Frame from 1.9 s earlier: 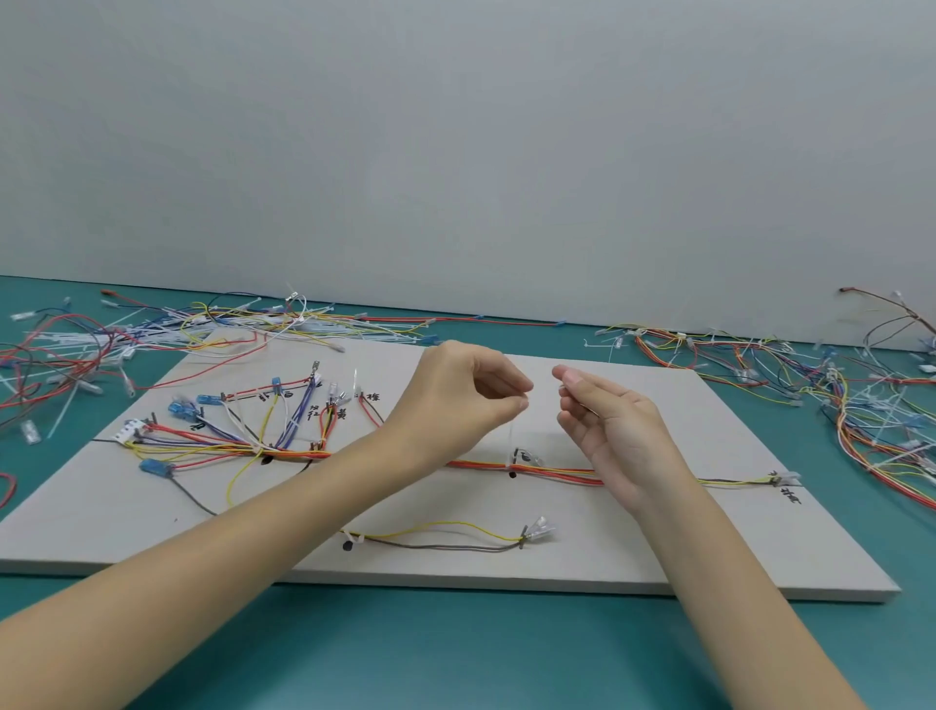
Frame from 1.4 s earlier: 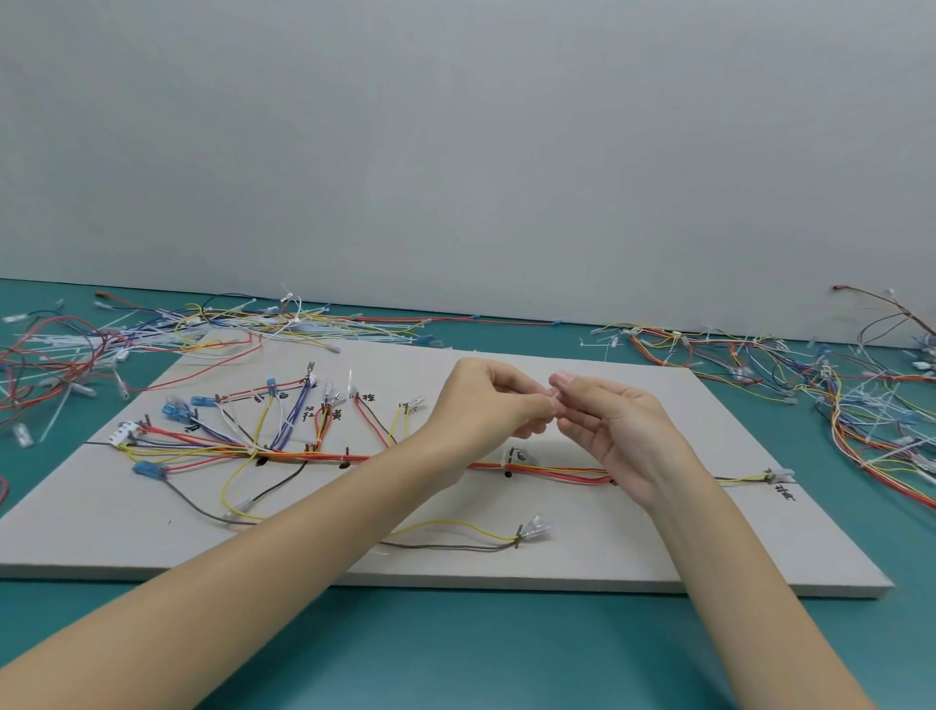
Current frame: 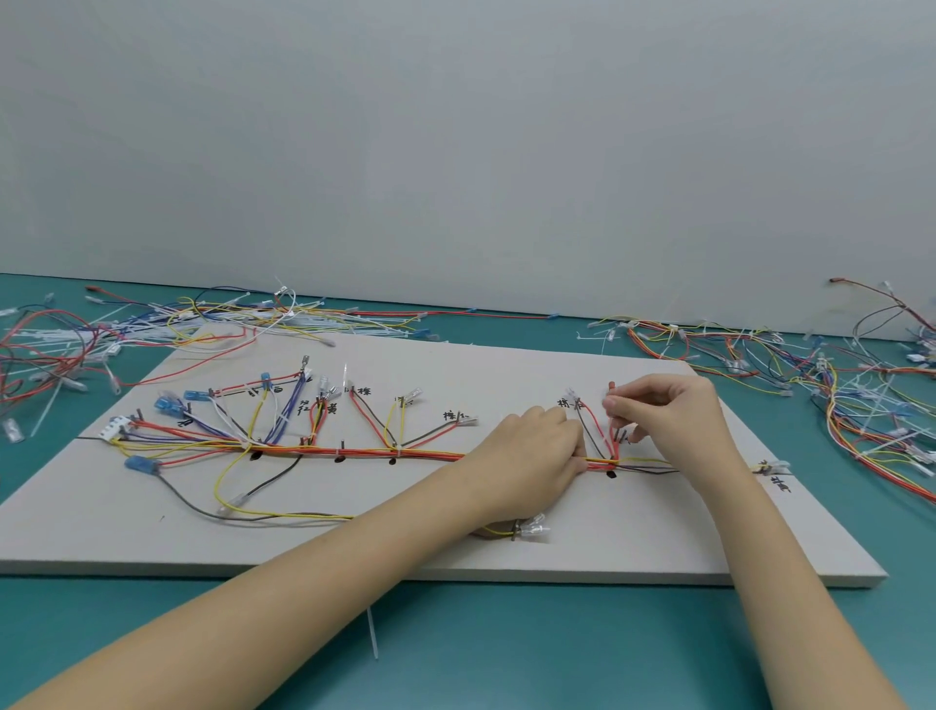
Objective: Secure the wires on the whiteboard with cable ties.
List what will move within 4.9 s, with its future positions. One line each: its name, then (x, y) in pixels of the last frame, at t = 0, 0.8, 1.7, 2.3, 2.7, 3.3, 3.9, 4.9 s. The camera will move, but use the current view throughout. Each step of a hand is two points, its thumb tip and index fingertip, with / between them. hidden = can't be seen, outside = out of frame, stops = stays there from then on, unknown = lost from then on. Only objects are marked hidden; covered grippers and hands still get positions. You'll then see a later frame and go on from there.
white cable tie: (608, 425) (616, 432) (631, 416) (617, 450) stops
left hand: (585, 452)/(573, 448) (641, 508)/(605, 473) (608, 451)/(620, 462) (607, 459)/(608, 465) (602, 472)/(600, 473) (612, 442)/(606, 461) (610, 441)/(602, 453) (612, 444)/(604, 452)
right hand: (607, 406)/(609, 403) (614, 433)/(600, 426) (628, 435)/(603, 429) (602, 410)/(604, 419) (603, 409)/(606, 411) (606, 417)/(603, 423) (598, 428)/(603, 430) (608, 435)/(602, 436)

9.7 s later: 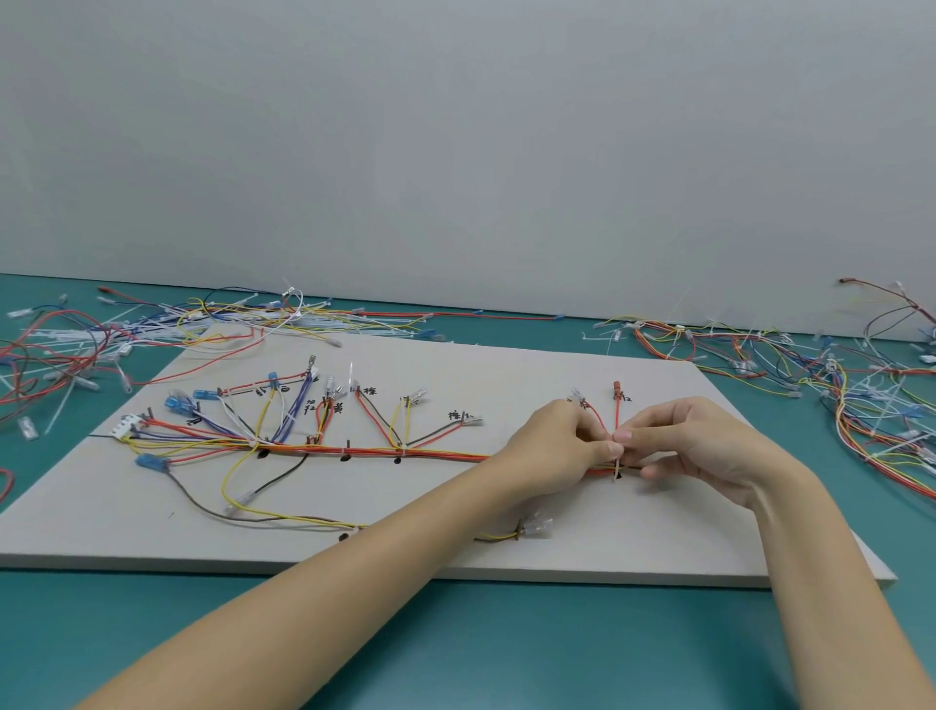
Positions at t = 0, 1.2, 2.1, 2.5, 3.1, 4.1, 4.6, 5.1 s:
multicolored wire harness: (430, 455) (430, 455) (430, 455) (430, 454) (430, 446) (428, 446) (431, 440) (431, 435)
white cable tie: (619, 457) (617, 430) (617, 463) (629, 447) hidden (617, 436) hidden hidden
left hand: (617, 443)/(612, 458) (606, 455)/(606, 468) (368, 463)/(364, 404) (356, 443)/(353, 443) (339, 424)/(361, 428) (409, 443)/(390, 445) (399, 424)/(390, 434) (354, 446)/(333, 390)
right hand: (615, 442)/(613, 449) (614, 388)/(617, 410) (634, 489)/(589, 465) (601, 465)/(596, 466) (605, 426)/(597, 428) (690, 435)/(672, 436) (574, 418)/(566, 379) (509, 450)/(502, 434)

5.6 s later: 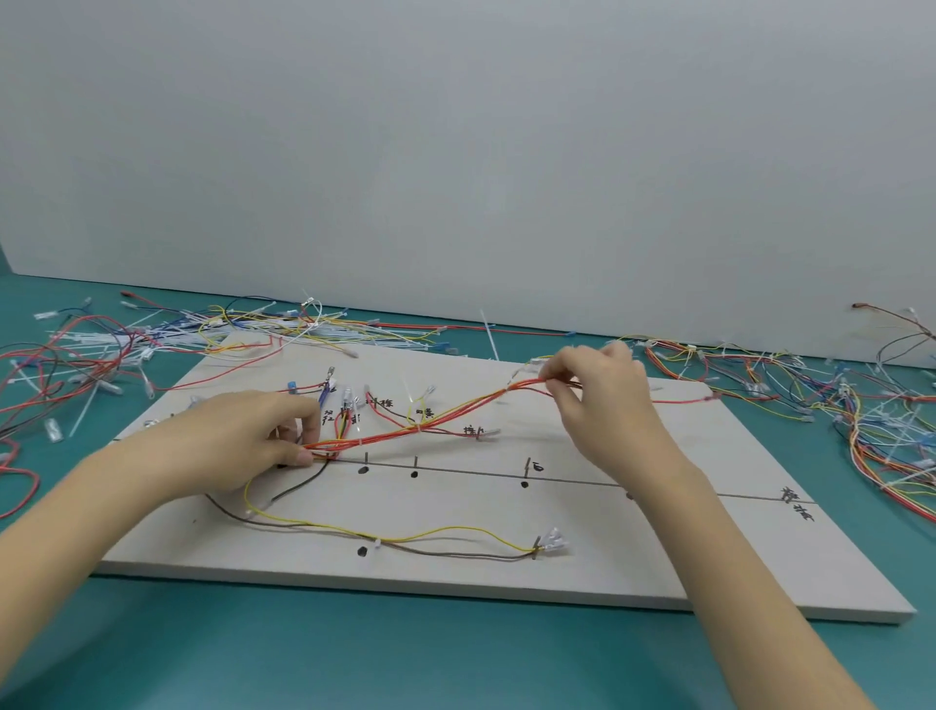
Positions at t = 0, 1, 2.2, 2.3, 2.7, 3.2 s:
multicolored wire harness: (443, 417) (435, 421) (449, 469) (454, 470) (503, 451) (598, 332)
left hand: (312, 451)/(307, 445) (298, 380)/(310, 385) (487, 298)/(508, 315) (486, 300)/(513, 317) (446, 305)/(462, 290) (449, 321)/(473, 313)
right hand: (553, 369)/(541, 370) (504, 436)/(502, 425) (417, 399)/(433, 427) (427, 399)/(439, 435) (486, 402)/(466, 412) (608, 322)/(595, 303)

